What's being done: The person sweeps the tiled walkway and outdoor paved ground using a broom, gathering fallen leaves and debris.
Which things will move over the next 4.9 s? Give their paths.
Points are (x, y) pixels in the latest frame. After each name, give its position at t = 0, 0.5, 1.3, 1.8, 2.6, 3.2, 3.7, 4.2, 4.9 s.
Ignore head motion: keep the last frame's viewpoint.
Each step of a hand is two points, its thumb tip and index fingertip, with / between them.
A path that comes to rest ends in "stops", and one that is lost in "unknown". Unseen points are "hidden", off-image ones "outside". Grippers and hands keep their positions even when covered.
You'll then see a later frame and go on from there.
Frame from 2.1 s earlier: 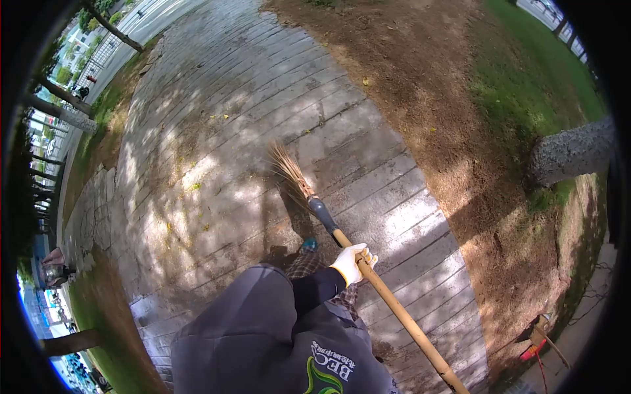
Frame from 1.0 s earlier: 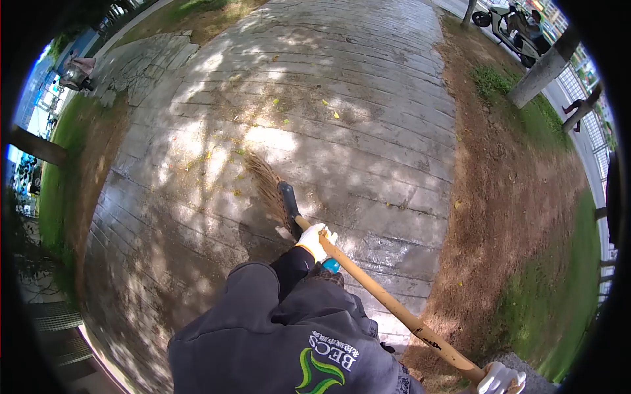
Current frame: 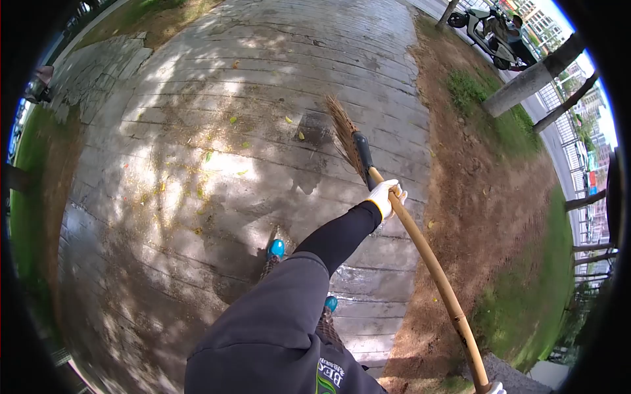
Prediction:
straw broom with wooden handle: (398, 207) (239, 216) (232, 284) (187, 241) (177, 165) (191, 60) (210, 47) (223, 45) (260, 86)
left hand: (395, 183)/(391, 189) (254, 209)/(251, 215) (229, 249)/(228, 258) (205, 236)/(207, 238) (193, 191)/(192, 192) (187, 85)/(192, 86) (214, 82)/(215, 82) (214, 82)/(214, 84) (248, 112)/(249, 109)
right hand: outside (453, 378)/(445, 389) (557, 363)/(547, 369) (283, 7)/(261, 18) outside outside outside outside (456, 13)/(448, 10)

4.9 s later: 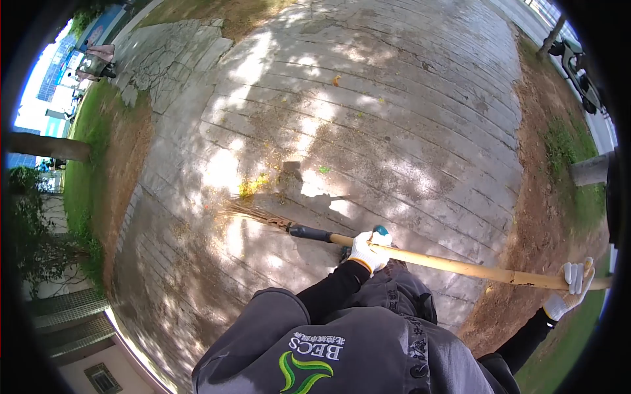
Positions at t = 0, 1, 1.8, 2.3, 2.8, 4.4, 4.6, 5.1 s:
straw broom with wooden handle: (399, 254) outside outside (512, 356) (543, 309) (507, 319) (523, 274) (410, 266)
left hand: (372, 232)/(374, 233) (464, 379)/(461, 381) (460, 386)/(457, 386) (514, 342)/(512, 344) (544, 294)/(542, 296) (519, 289)/(515, 293) (522, 245)/(519, 250) (399, 242)/(395, 246)
right hand: (590, 267)/(588, 266) outside outside outside outside unknown

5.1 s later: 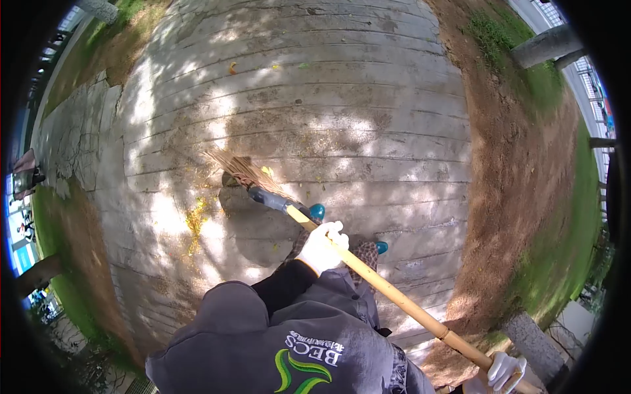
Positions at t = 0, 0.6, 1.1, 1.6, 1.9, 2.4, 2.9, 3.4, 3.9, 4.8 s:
straw broom with wooden handle: (350, 259) (374, 308) (288, 362) (234, 387) outside outside outside outside outside outside
left hand: (335, 224)/(331, 231) (390, 259)/(389, 266) (299, 319)/(299, 326) (238, 356)/(238, 359) (293, 393)/outside (283, 372)/(281, 373) outside outside outside (402, 388)/(397, 388)

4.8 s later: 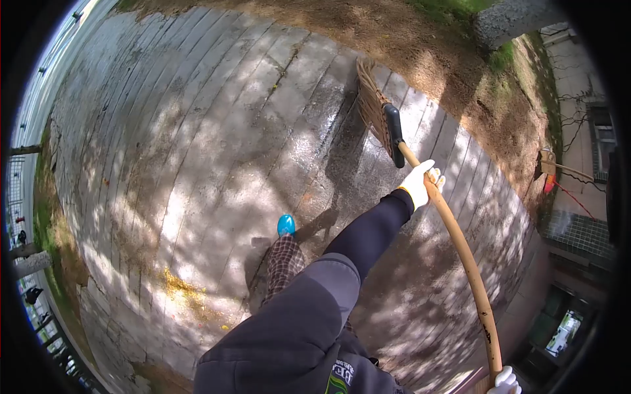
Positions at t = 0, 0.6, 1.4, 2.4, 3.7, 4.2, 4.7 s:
straw broom with wooden handle: (437, 198) (274, 253) (260, 26) (111, 48) hidden outside outside
left hand: (433, 161)/(429, 172) (243, 215)/(240, 226) (253, 64)/(249, 68) (127, 94)/(124, 97) unknown
right hand: outside (558, 297)/(560, 284) outside unknown

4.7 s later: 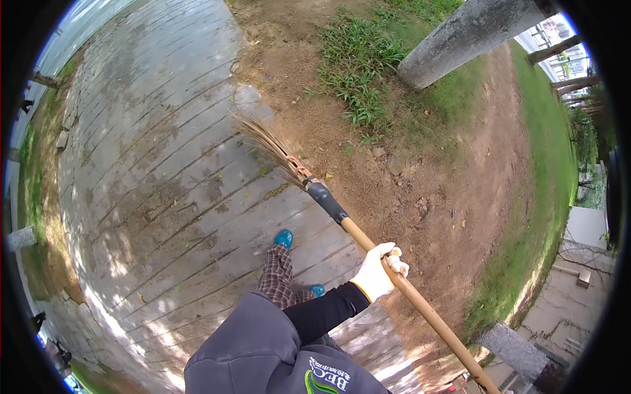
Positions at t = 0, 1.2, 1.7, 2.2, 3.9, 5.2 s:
straw broom with wooden handle: (399, 281) (399, 321) (356, 355) (308, 376) hidden (124, 347)
left hand: (392, 241)/(392, 251) (392, 287)/(392, 298) (351, 318)/(349, 328) (295, 323)/(299, 331) unknown

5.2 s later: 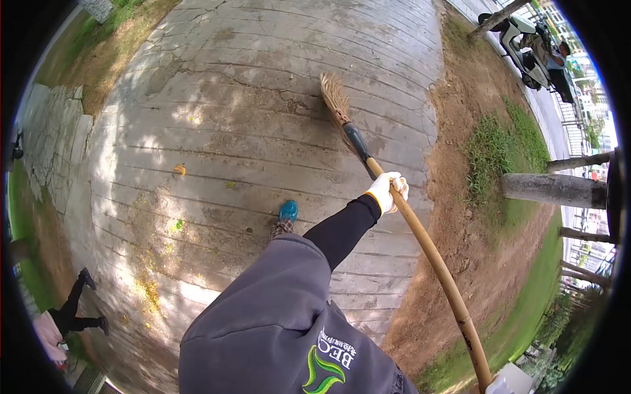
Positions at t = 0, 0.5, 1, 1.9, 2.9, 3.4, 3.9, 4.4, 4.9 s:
straw broom with wooden handle: (401, 204) (322, 186) (377, 39) outside hidden hidden hidden hidden (96, 0)
left hand: (400, 174)/(395, 182) (307, 159)/(310, 165) (375, 49)/(372, 57) (258, 1)/(260, 3) unknown
right hand: outside (574, 291)/(569, 300) unknown

